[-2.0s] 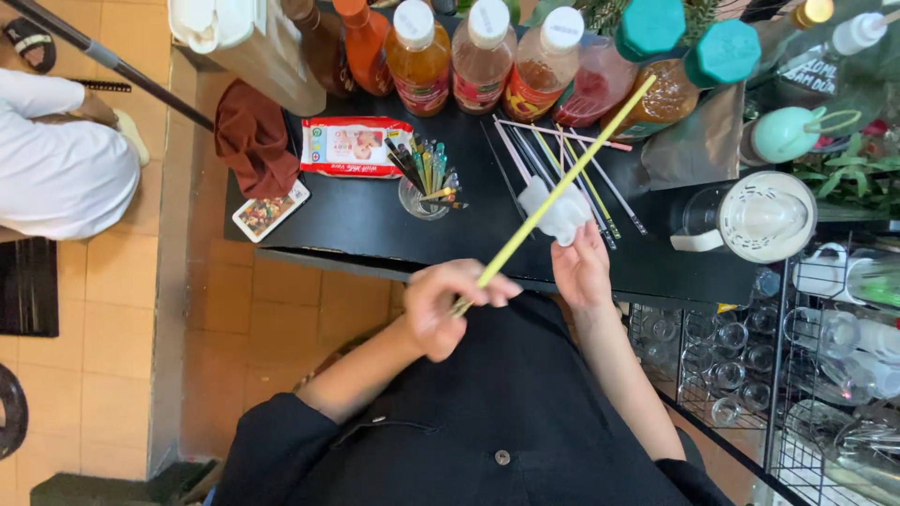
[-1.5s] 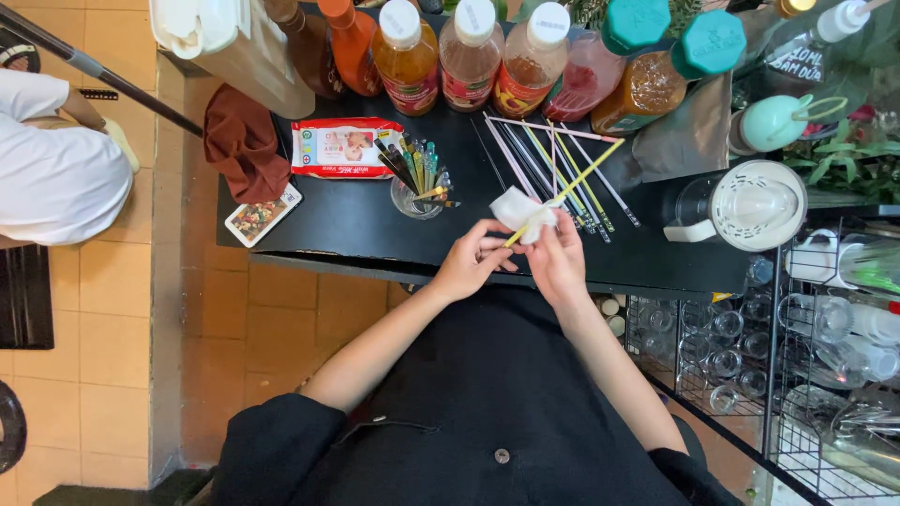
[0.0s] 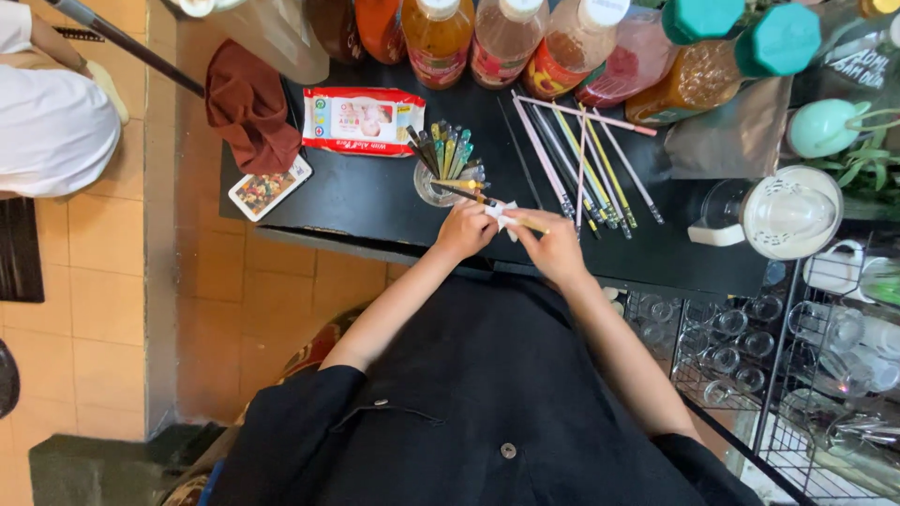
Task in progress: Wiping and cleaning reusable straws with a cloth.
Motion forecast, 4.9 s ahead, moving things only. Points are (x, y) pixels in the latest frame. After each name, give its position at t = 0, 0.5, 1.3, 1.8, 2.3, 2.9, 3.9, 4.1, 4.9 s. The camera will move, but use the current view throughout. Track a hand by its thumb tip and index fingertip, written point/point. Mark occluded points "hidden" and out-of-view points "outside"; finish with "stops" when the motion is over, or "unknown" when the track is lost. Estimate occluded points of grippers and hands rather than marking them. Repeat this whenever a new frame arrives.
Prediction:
white wet wipe: (502, 215) (505, 215) (510, 221) (499, 216) (502, 213) (499, 214) (523, 198) (515, 201) (508, 216)
left hand: (497, 225)/(493, 224) (497, 223)/(504, 213) (503, 225)/(509, 215) (496, 225)/(501, 215) (500, 226)/(499, 220) (501, 224)/(501, 220) (503, 220)/(509, 211) (501, 220)/(505, 212) (496, 227)/(501, 219)
right hand: (511, 226)/(506, 214) (511, 227)/(508, 214) (522, 237)/(517, 220) (505, 229)/(501, 216) (508, 221)/(508, 215) (510, 220)/(508, 212) (539, 217)/(534, 203) (526, 219)/(524, 203) (513, 232)/(524, 186)

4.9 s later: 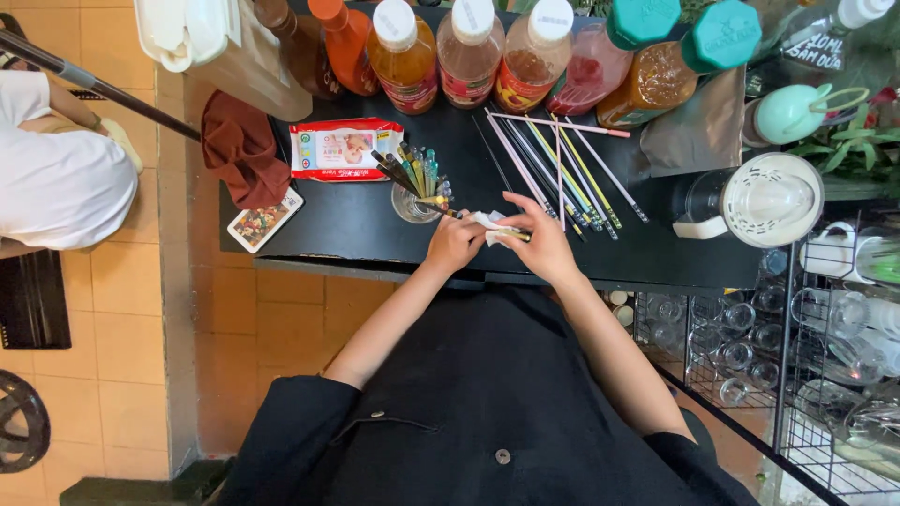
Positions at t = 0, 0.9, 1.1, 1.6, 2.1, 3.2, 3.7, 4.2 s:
white wet wipe: (492, 225) (513, 223) (525, 251) (593, 268) (599, 246) (523, 212) (525, 221) (572, 213)
yellow straw-like stick: (485, 224) (536, 192) (509, 216) (497, 194) (501, 162) stops
left hand: (485, 237)/(490, 229) (497, 233)/(498, 200) (528, 216)/(532, 206) (525, 184)/(513, 176) (598, 271)/(594, 226) (504, 227)/(492, 224) (505, 222)/(487, 203) (448, 217)/(432, 211)
right hand: (497, 239)/(505, 195) (518, 228)/(529, 197) (527, 250)/(537, 206) (600, 260)/(592, 260) (598, 233)/(589, 227) (512, 235)/(525, 193) (557, 213)/(541, 209) (609, 204)/(591, 181)

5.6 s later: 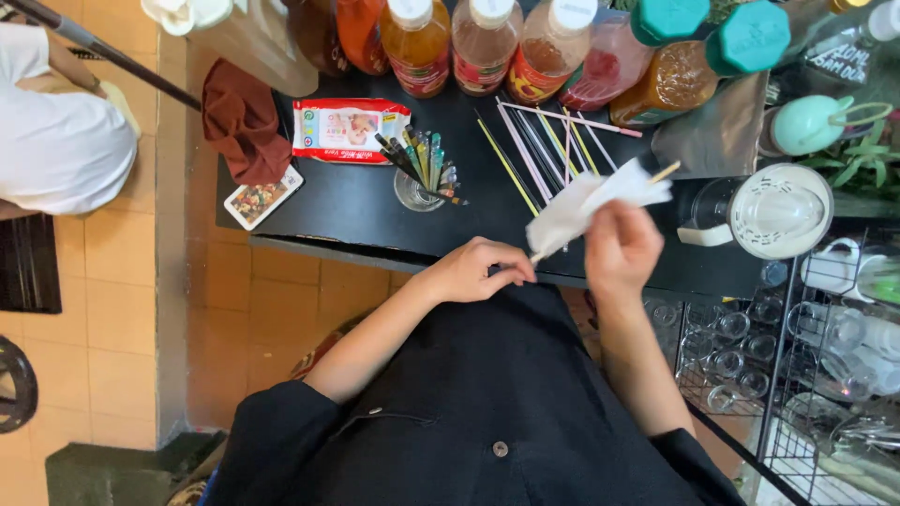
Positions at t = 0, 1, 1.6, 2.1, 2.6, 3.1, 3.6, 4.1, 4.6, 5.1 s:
white wet wipe: (591, 204) (553, 213) (549, 216) (515, 231) (509, 228) (510, 245) (515, 220) (498, 244) (511, 216) (513, 230)
cream straw-like stick: (598, 215) (524, 218) (513, 221) (507, 226) (504, 231) (504, 237) (506, 222) (495, 241) (493, 223) (493, 227)
left hand: (520, 278)/(528, 278) (510, 228)/(514, 220) (504, 229)/(510, 222) (500, 239)/(505, 229) (497, 237)/(498, 232) (487, 255)/(497, 239) (491, 247)/(495, 236) (488, 253)/(497, 239) (496, 249)/(501, 241) (492, 242)/(499, 227)
right hand: (604, 217)/(602, 205) (550, 215)/(551, 203) (539, 224)/(542, 209) (515, 239)/(511, 225) (512, 241)/(508, 229) (516, 249)/(514, 235) (517, 232)/(510, 218) (503, 251)/(501, 240) (513, 235)/(512, 224) (515, 236)/(517, 223)

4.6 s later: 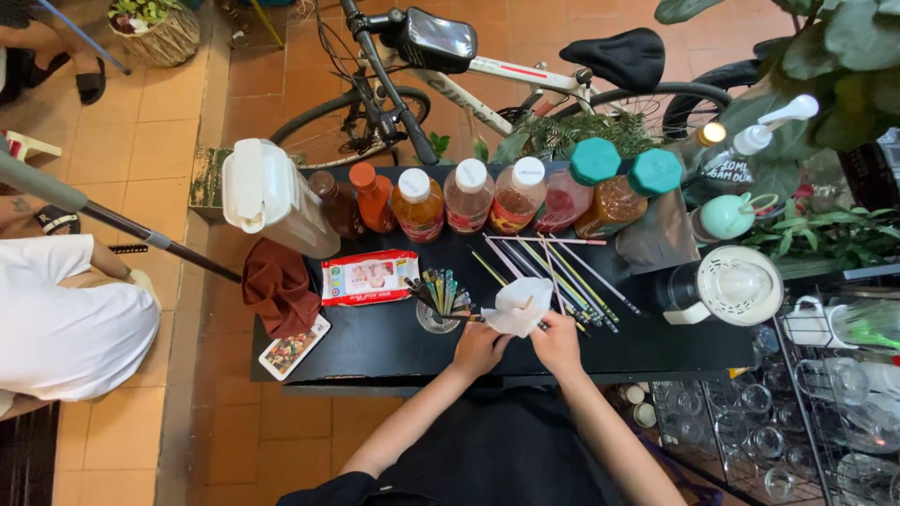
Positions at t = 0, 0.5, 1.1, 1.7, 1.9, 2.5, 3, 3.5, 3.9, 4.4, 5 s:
white wet wipe: (519, 305) (527, 311) (538, 307) (539, 324) (530, 317) (536, 321) (545, 313) (559, 318) (533, 316) (543, 301) (544, 301)
cream straw-like stick: (503, 315) (507, 315) (514, 308) (516, 323) (514, 316) (517, 314) (523, 312) (529, 315) (514, 318) (524, 304) (521, 304)
left hand: (511, 338)/(513, 331) (506, 332)/(509, 317) (505, 330)/(511, 322) (505, 327)/(506, 322) (515, 332)/(514, 321) (513, 330)/(518, 319) (514, 325)/(518, 315) (513, 317)/(518, 313) (507, 318)/(507, 308) (506, 311)/(504, 304) (510, 309)/(507, 304)
right hand: (524, 321)/(521, 312) (529, 316)/(528, 304) (537, 310)/(537, 297) (537, 329)/(536, 315) (530, 326)/(532, 316) (539, 323)/(539, 313) (544, 317)/(549, 304) (556, 319)/(561, 313) (531, 319)/(526, 310) (542, 304)/(540, 293) (542, 307)/(538, 301)

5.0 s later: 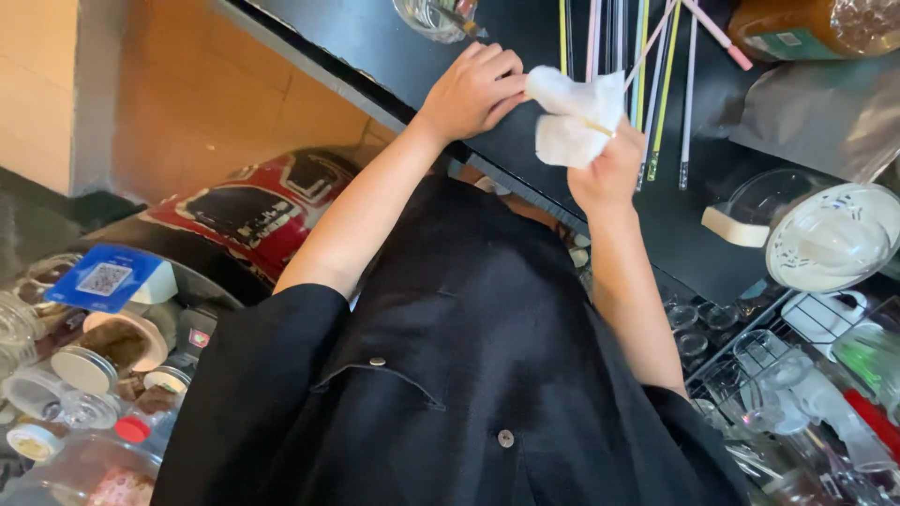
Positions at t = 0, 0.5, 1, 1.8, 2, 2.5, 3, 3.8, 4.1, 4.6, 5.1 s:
white wet wipe: (577, 115) (573, 86) (610, 84) (619, 95) (564, 85) (609, 98) (567, 104) (587, 201) (592, 206) (614, 177) (709, 159)
cream straw-like stick: (543, 100) (515, 89) (532, 104) (528, 106) (518, 103) (524, 106) (583, 52) (552, 108) (551, 85) (593, 129) (594, 152)
left hand: (525, 98)/(525, 88) (523, 107)/(526, 93) (526, 108)/(525, 101) (524, 110)/(525, 103) (522, 111)/(520, 102) (524, 111)/(523, 104) (524, 108)/(533, 81) (592, 145)/(587, 134) (602, 118)/(614, 92) (610, 146)/(621, 115) (560, 188)/(570, 186)
right hand: (567, 123)/(567, 110) (545, 108)/(549, 95) (571, 96)/(580, 80) (579, 113)/(600, 98) (539, 115)/(547, 101) (574, 110)/(585, 98) (558, 115)/(553, 105) (584, 205)/(575, 195) (595, 205)/(584, 196) (599, 183)/(595, 170) (703, 150)/(718, 130)

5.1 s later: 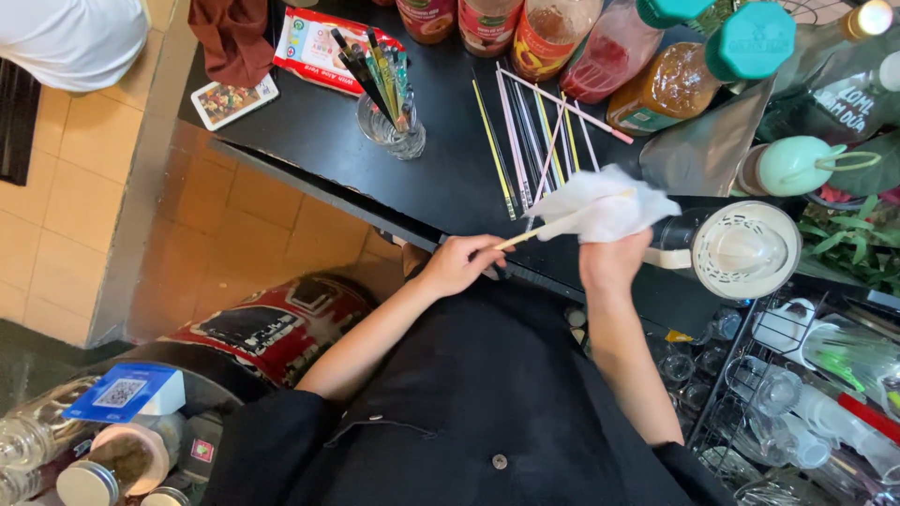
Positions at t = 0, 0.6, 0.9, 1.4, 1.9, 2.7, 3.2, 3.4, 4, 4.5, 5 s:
white wet wipe: (605, 207) (616, 236) (597, 243) (575, 249) (555, 251) (540, 196) (500, 191) (522, 185) (481, 188) (493, 203) (475, 195)
cream straw-like stick: (551, 226) (484, 147) stops
black stick with gold band: hidden hidden hidden (400, 96) (404, 212) (485, 198) (477, 186) (481, 177) (457, 180) (460, 186) (468, 191)
left hand: (499, 251)/(509, 248) (456, 225)/(443, 195) (428, 158)/(395, 137) (415, 136)/(404, 130) (412, 365)/(428, 315) (471, 206)/(473, 197) (462, 183)/(467, 172) (463, 185)/(468, 175) (462, 187)/(460, 176) (462, 189)/(461, 182) (458, 192)/(457, 185)
right hand: (597, 201)/(604, 185) (628, 242)/(637, 215) (606, 243)/(607, 218) (582, 245)/(570, 228) (569, 241)/(547, 221) (517, 197)/(534, 176) (491, 198)/(496, 189) (499, 183)/(496, 172) (470, 194)/(473, 182) (472, 185)/(485, 170) (467, 199)/(464, 187)

